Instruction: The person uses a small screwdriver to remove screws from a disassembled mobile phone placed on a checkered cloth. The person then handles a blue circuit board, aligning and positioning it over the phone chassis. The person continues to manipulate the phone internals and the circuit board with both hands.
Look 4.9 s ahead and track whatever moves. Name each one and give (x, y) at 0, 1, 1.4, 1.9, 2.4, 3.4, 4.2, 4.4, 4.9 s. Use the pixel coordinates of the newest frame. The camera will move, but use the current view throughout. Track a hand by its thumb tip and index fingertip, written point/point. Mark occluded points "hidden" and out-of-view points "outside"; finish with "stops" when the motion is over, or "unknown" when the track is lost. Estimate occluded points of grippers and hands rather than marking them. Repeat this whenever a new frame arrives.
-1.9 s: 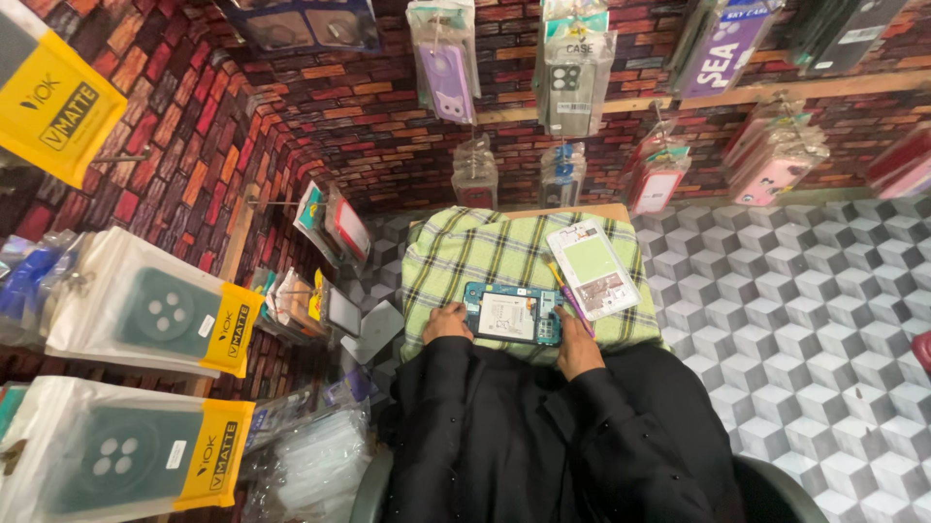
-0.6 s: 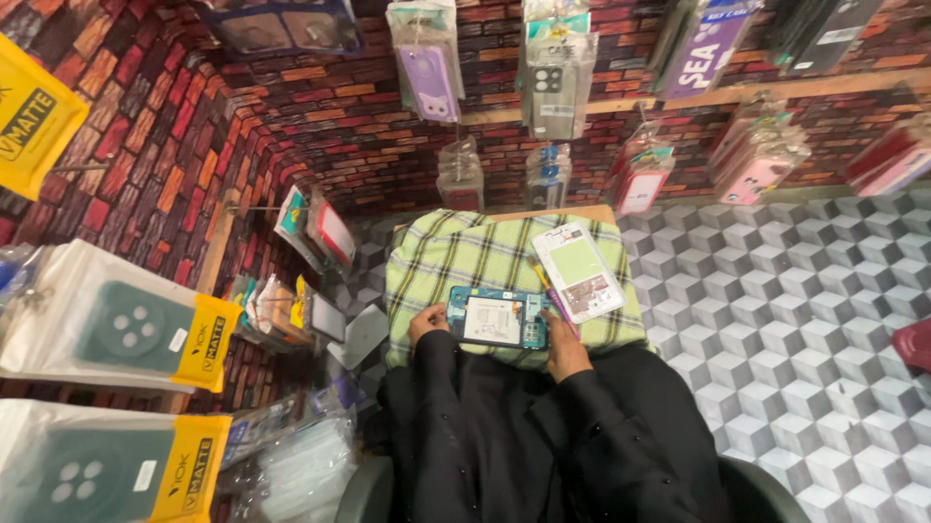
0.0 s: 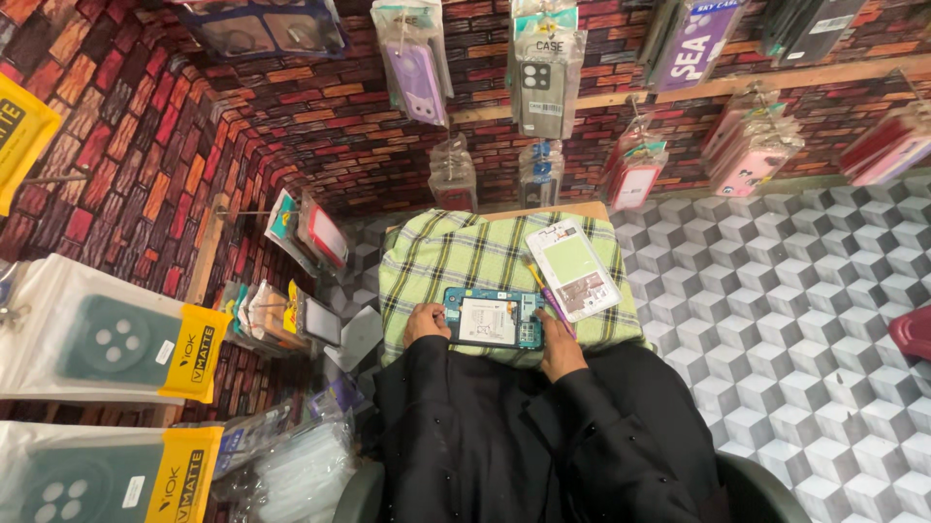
left hand: (439, 320)/(443, 309) (528, 353)/(531, 327) (528, 351)/(529, 328) (524, 344)/(529, 329) (524, 343)/(529, 328) (527, 351)/(529, 319) (526, 351)/(529, 311) stops
right hand: (553, 348)/(540, 310) (562, 336)/(580, 330) (574, 329)/(579, 322) (587, 323)/(590, 321) (568, 331)/(570, 324) (548, 339)/(564, 318) (550, 335)/(547, 327) stops

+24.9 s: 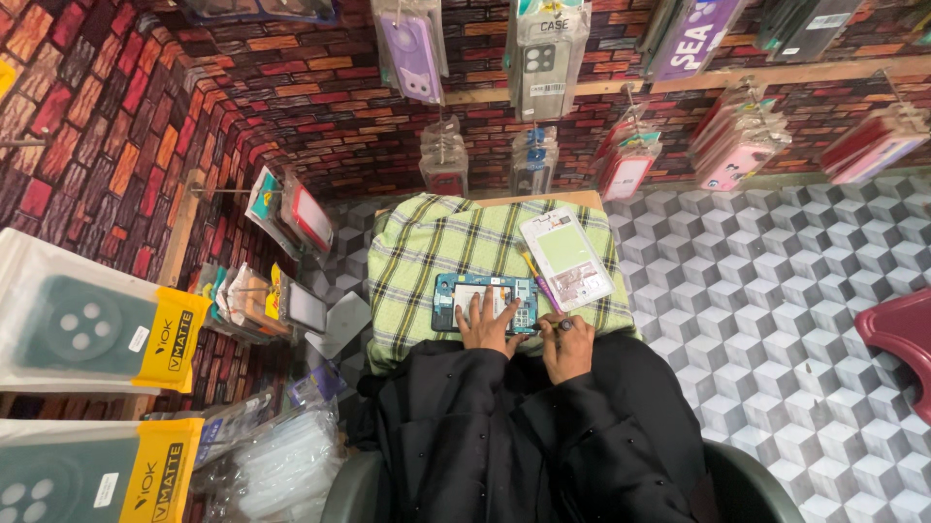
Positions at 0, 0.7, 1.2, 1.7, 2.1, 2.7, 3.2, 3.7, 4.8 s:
left hand: (523, 337)/(517, 301) (522, 337)/(517, 301) (521, 337)/(517, 300) (522, 337)/(516, 300) (522, 337)/(516, 299) (521, 336)/(515, 299) (522, 334)/(515, 297) (523, 335)/(517, 298) (510, 321)/(517, 300)

